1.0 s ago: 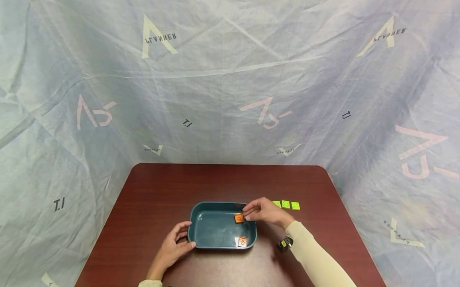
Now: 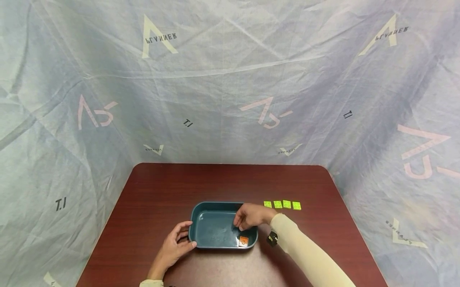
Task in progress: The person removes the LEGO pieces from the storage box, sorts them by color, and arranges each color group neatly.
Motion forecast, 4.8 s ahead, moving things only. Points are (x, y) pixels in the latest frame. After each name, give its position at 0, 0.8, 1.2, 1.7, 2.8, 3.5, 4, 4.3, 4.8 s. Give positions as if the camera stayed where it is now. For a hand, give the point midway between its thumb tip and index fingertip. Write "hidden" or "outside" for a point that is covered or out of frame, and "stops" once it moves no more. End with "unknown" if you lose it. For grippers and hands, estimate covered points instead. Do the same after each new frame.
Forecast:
orange square LEGO brick: (244, 241) (244, 241) (243, 243) (240, 243) (233, 231) (233, 220) (233, 214) (236, 212) (247, 206)
right hand: (238, 229) (238, 235) (238, 238) (239, 242) (234, 231) (233, 221) (232, 215) (236, 213) (247, 209)

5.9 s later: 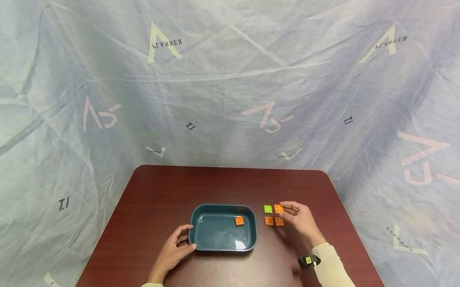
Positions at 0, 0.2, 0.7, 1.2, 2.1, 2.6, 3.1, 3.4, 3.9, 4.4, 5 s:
orange square LEGO brick: (279, 209) (284, 212) (290, 216) (294, 217) (289, 221) stops
right hand: (281, 209) (285, 212) (292, 216) (295, 218) (292, 222) (292, 223) (292, 221) (293, 220) (293, 215) (284, 214) (264, 216)

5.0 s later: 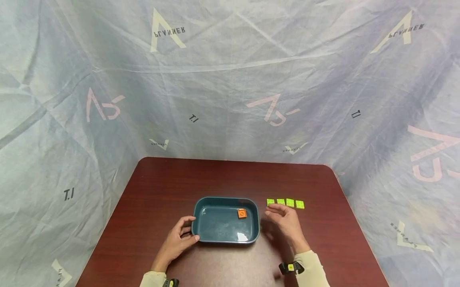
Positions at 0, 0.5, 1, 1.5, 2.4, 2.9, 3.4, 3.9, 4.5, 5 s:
orange square LEGO brick: (242, 214) (242, 214) (242, 214) (242, 211) (237, 212) (235, 212) (234, 211) (234, 208) (234, 205) (239, 204)
right hand: (267, 211) (252, 212) (244, 211) (243, 209) (239, 209) (235, 213) (234, 212) (234, 210) (236, 202) (239, 204)

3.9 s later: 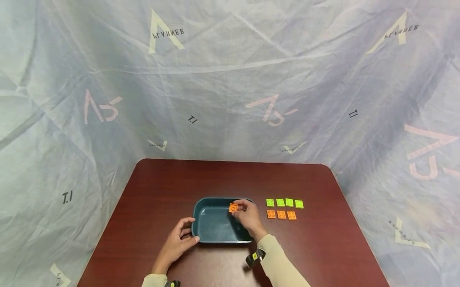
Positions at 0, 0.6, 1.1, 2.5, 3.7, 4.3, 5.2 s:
orange square LEGO brick: (234, 208) (234, 205) (238, 204) (254, 203) (280, 204) (296, 209) (305, 213)
right hand: (233, 211) (235, 203) (239, 204) (255, 204) (283, 205) (298, 209) (308, 214)

